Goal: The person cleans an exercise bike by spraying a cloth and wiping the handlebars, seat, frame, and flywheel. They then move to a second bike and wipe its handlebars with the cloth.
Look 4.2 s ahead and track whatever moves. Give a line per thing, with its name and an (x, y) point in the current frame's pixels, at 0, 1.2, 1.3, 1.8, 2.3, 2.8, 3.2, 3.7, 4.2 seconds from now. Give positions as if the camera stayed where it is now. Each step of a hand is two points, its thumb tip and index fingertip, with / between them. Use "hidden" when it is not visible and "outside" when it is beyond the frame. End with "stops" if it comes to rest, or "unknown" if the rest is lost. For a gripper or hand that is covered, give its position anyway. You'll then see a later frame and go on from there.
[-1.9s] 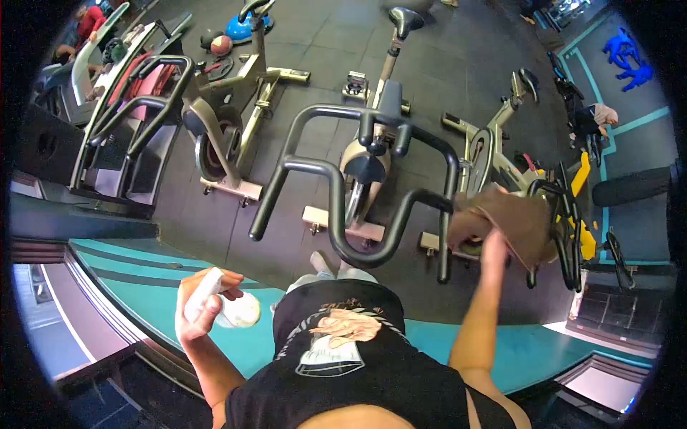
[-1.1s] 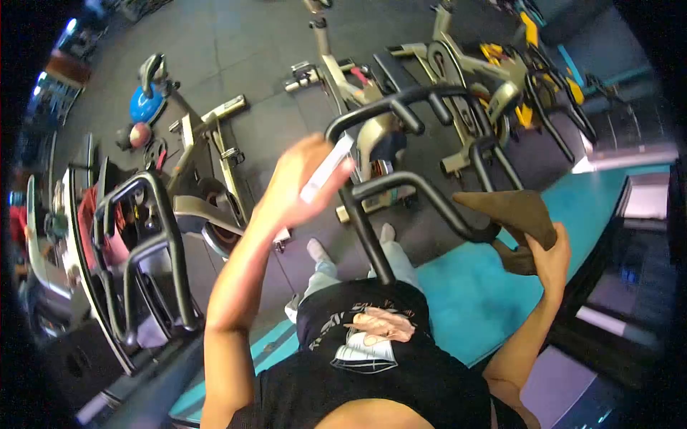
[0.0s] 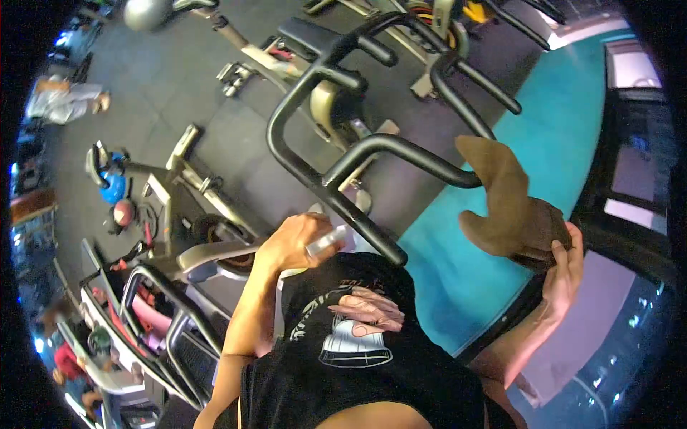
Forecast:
clear spray bottle with white trigger: (327, 242) (552, 281) (555, 290) (478, 309) (468, 317) (234, 269) (207, 200) (207, 181) (204, 190)
brown cleaning cloth: (513, 212) (537, 285) (563, 281) (575, 308) (521, 309) (531, 37) (357, 34) (347, 38) (295, 35)
left hand: (333, 247)/(330, 236) (555, 304)/(550, 276) (555, 308)/(549, 283) (493, 340)/(492, 306) (491, 335)/(504, 296) (216, 261)/(223, 215) (195, 183)/(214, 168) (199, 166)/(215, 160) (194, 176)/(209, 169)
right hand: (555, 243)/(561, 220) (555, 273)/(558, 245) (575, 256)/(555, 233) (597, 315)/(609, 252) (541, 317)/(571, 247) (531, 39)/(537, 18) (308, 50)/(309, 15) (316, 48)/(329, 23) (271, 26)/(285, 23)

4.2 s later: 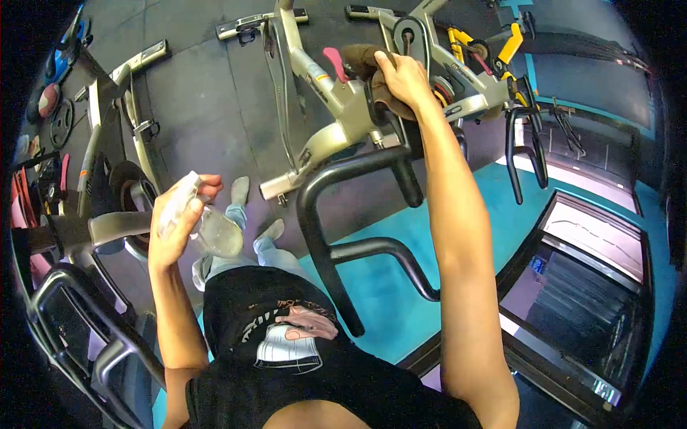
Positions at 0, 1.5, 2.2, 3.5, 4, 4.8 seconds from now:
clear spray bottle with white trigger: (206, 223) (289, 266) (256, 269) (232, 379) (236, 371) (244, 380)
brown cleaning cloth: (381, 80) (410, 187) (433, 151) (403, 335) (361, 151) (332, 277)
left hand: (202, 202)/(213, 185) (289, 242)/(287, 219) (249, 246)/(256, 223) (242, 378)/(245, 363) (244, 368)/(242, 351) (254, 381)/(255, 362)
right hand: (376, 54)/(381, 56) (423, 195)/(425, 179) (428, 147)/(444, 137) (439, 359)/(435, 333) (383, 141)/(379, 128) (326, 306)/(331, 298)

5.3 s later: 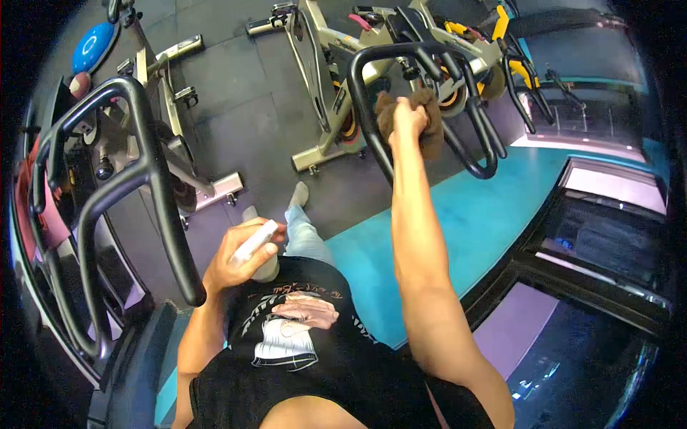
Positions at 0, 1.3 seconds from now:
clear spray bottle with white trigger: (261, 254) (129, 367)
brown cleaning cloth: (410, 118) (388, 176)
left hand: (275, 249)/(281, 233) (103, 389)/(73, 327)
right hand: (401, 100)/(404, 106) (390, 163)/(401, 156)

